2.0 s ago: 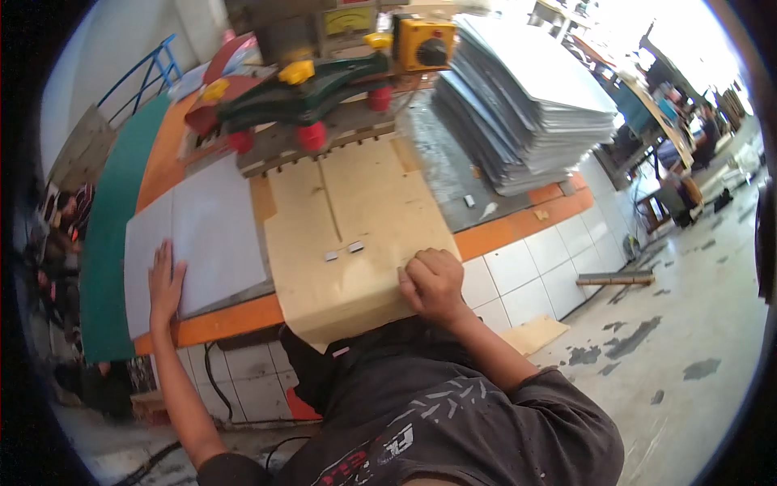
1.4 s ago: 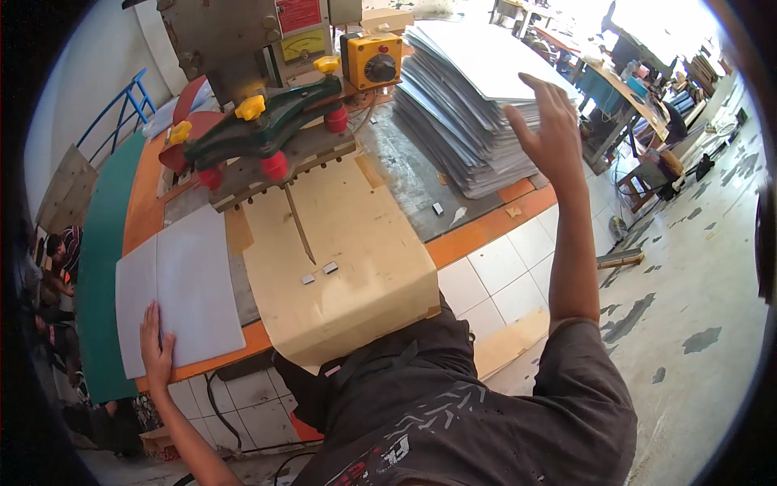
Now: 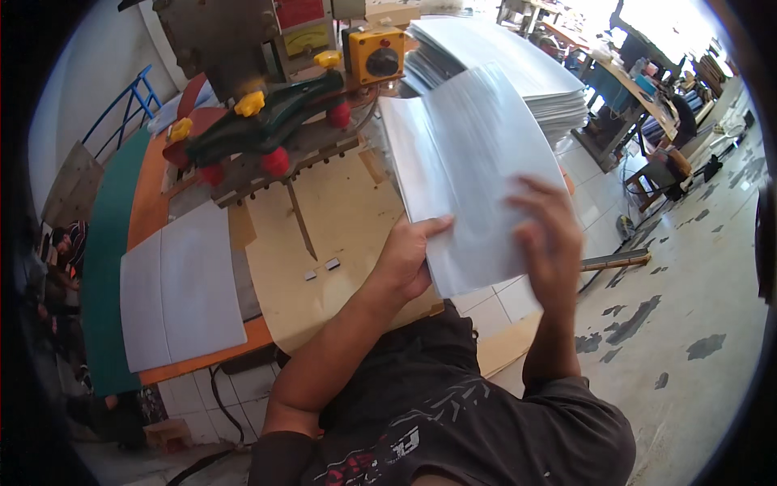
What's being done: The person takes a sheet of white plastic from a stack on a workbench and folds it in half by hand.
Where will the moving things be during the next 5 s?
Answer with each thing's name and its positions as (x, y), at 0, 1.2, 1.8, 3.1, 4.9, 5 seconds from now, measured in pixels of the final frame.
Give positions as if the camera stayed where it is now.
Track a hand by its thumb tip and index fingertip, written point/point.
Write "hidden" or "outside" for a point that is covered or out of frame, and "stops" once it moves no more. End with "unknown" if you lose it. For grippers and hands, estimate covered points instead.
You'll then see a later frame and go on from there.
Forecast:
white folded plastic sheet: (476, 176) (424, 155) (441, 191) (193, 320) (180, 288) (180, 288)
left hand: (450, 211)/(452, 194) (322, 221)/(344, 182) (416, 228)/(429, 197) (109, 329)/(99, 305) (160, 326)/(156, 310) (157, 331)/(153, 315)
right hand: (509, 223)/(516, 199) (480, 171)/(477, 150) (475, 211)/(468, 182) (264, 305)/(251, 258) (406, 254)/(398, 227) (408, 246)/(401, 219)

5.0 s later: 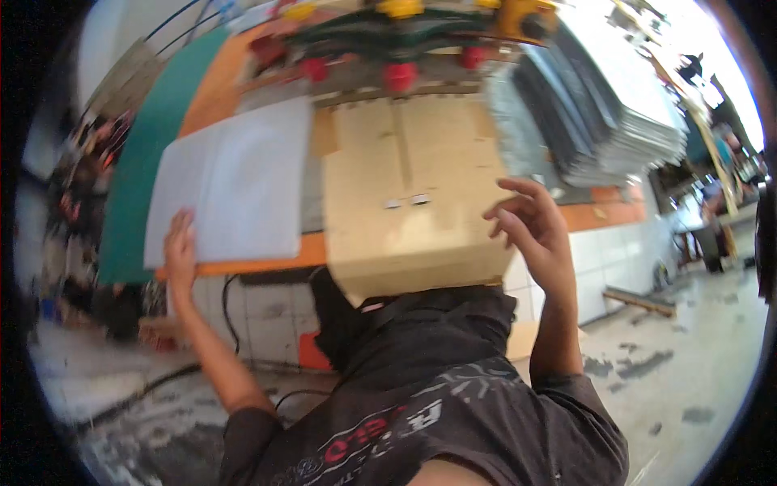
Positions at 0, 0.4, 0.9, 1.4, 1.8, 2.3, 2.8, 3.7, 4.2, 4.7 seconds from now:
white folded plastic sheet: (622, 70) (622, 70) (622, 70) (622, 70) (622, 70) (622, 70) (629, 81) (675, 138) (641, 161) (405, 99)
right hand: (514, 211)/(514, 182) (653, 131)/(663, 108) (644, 138)/(650, 108) (699, 163)/(700, 142) (692, 157)/(688, 145) (690, 156)/(687, 144) (683, 146)/(689, 125) unknown

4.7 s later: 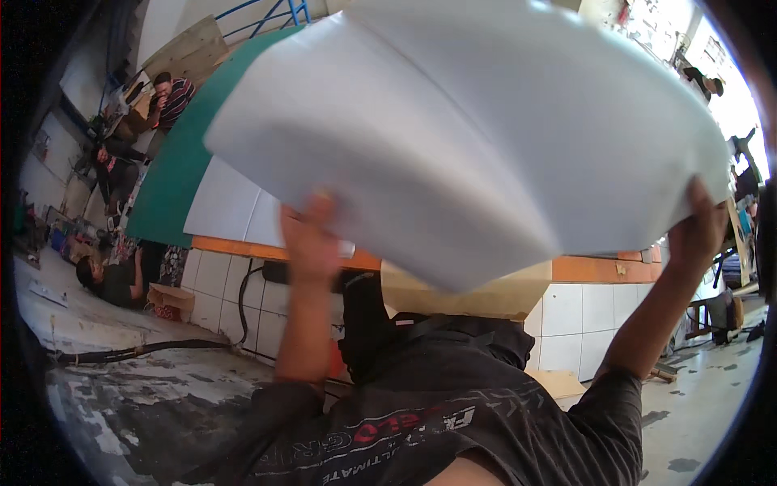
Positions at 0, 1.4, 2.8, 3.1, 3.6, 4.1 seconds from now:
white folded plastic sheet: (467, 140) (285, 190) (295, 183) stops
white folded plastic sheet: hidden (652, 133) (652, 133) (652, 133) (649, 151) (644, 154)
left hand: (308, 192)/(301, 170) (279, 168)/(277, 145) stops
right hand: (697, 176)/(693, 145) (340, 229)/(356, 190) (699, 179)/(697, 186) (692, 173)/(700, 180) (682, 214)/(691, 192) (666, 208)/(663, 179)

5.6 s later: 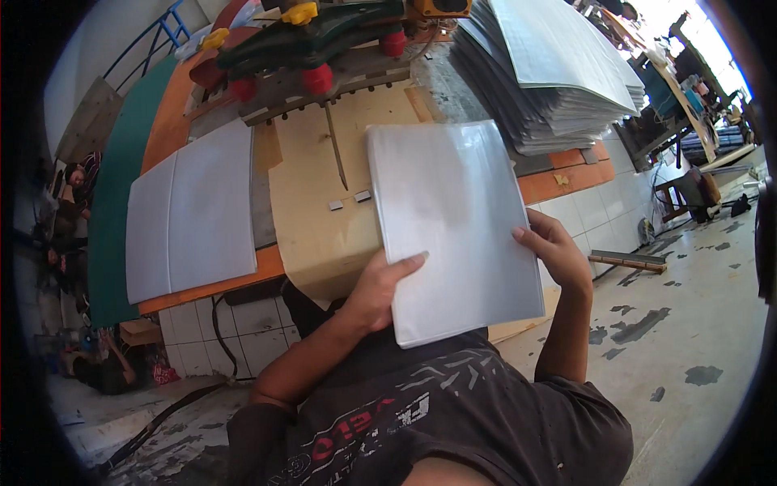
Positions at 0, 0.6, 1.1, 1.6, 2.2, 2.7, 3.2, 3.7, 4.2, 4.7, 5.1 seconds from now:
white folded plastic sheet: (454, 228) (455, 83) (433, 74) (429, 73) (411, 70) (459, 178) (447, 208) (446, 204) stops
left hand: (420, 252)/(432, 242) (413, 148)/(409, 120) (393, 129)/(396, 118) (392, 121)/(397, 112) (379, 145)/(389, 131) (431, 220)/(433, 201) (420, 215)/(420, 198) (410, 210)/(412, 190) stops
right hand: (517, 225)/(510, 217) (549, 125)/(546, 97) (604, 45)/(632, 14) (590, 20)/(607, 2) (571, 11)/outside (562, 205)/(556, 190) (566, 169)/(534, 160) (589, 209)/(564, 163) (589, 201)/(568, 166) (584, 210)/(566, 172) (558, 225)/(546, 188)

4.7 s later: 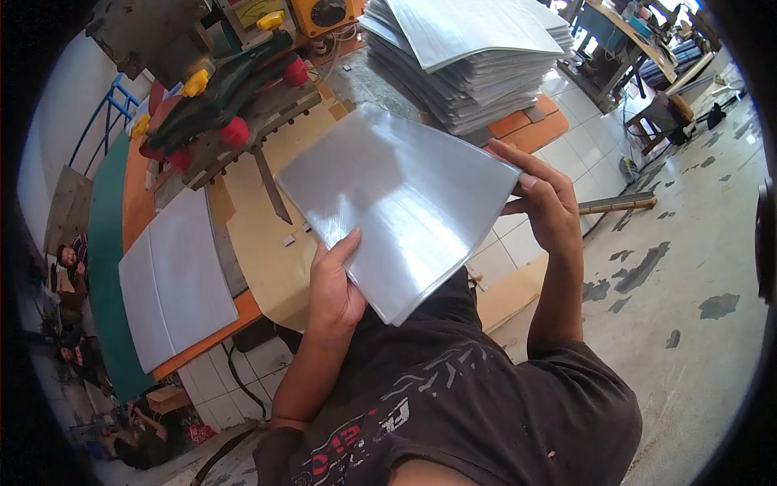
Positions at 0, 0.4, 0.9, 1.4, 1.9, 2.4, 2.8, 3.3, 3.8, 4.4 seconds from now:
white folded plastic sheet: (396, 209) (393, 208) (379, 205) (457, 146) (292, 177) (277, 198) (341, 204) (351, 215) (355, 208) (358, 216)
left hand: (355, 227)/(356, 208) (359, 228)/(358, 207) (343, 214)/(367, 200) (388, 245)/(380, 220) (199, 273)/(185, 250) (184, 285)/(166, 264) (259, 256)/(246, 241) (259, 249)/(247, 237) (282, 255)/(277, 238) (272, 267)/(269, 244)
right hand: (528, 175)/(499, 141) (509, 197)/(487, 164) (450, 231)/(416, 219) (594, 135)/(587, 105) (544, 145)/(554, 111) (524, 177)/(524, 129) (506, 185)/(505, 157) (432, 286)/(406, 251) (338, 310)/(308, 238) (526, 160)/(545, 131)

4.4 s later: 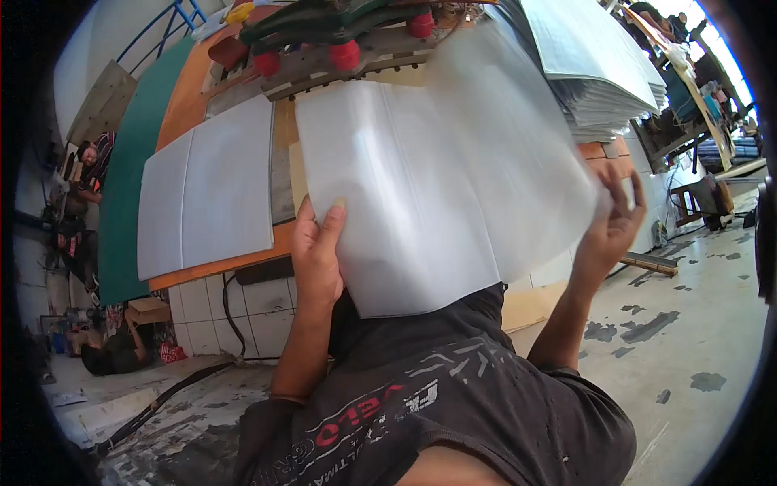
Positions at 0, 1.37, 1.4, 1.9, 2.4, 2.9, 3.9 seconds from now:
white folded plastic sheet: (449, 182) (438, 138) (438, 123) (510, 66) (561, 108) (565, 95) (543, 201)
left hand: (337, 204)/(337, 180) (343, 191)/(341, 150) (346, 174)/(344, 132) (410, 77)/(399, 22) (540, 233)/(560, 134) (521, 195)/(548, 124) (465, 158)/(491, 145)
right hand: (607, 189)/(628, 170) (583, 187)/(581, 154) (588, 174)/(587, 141) (601, 134)/(608, 99) (635, 165)/(600, 118) (586, 162)/(602, 141) (619, 265)/(632, 177)

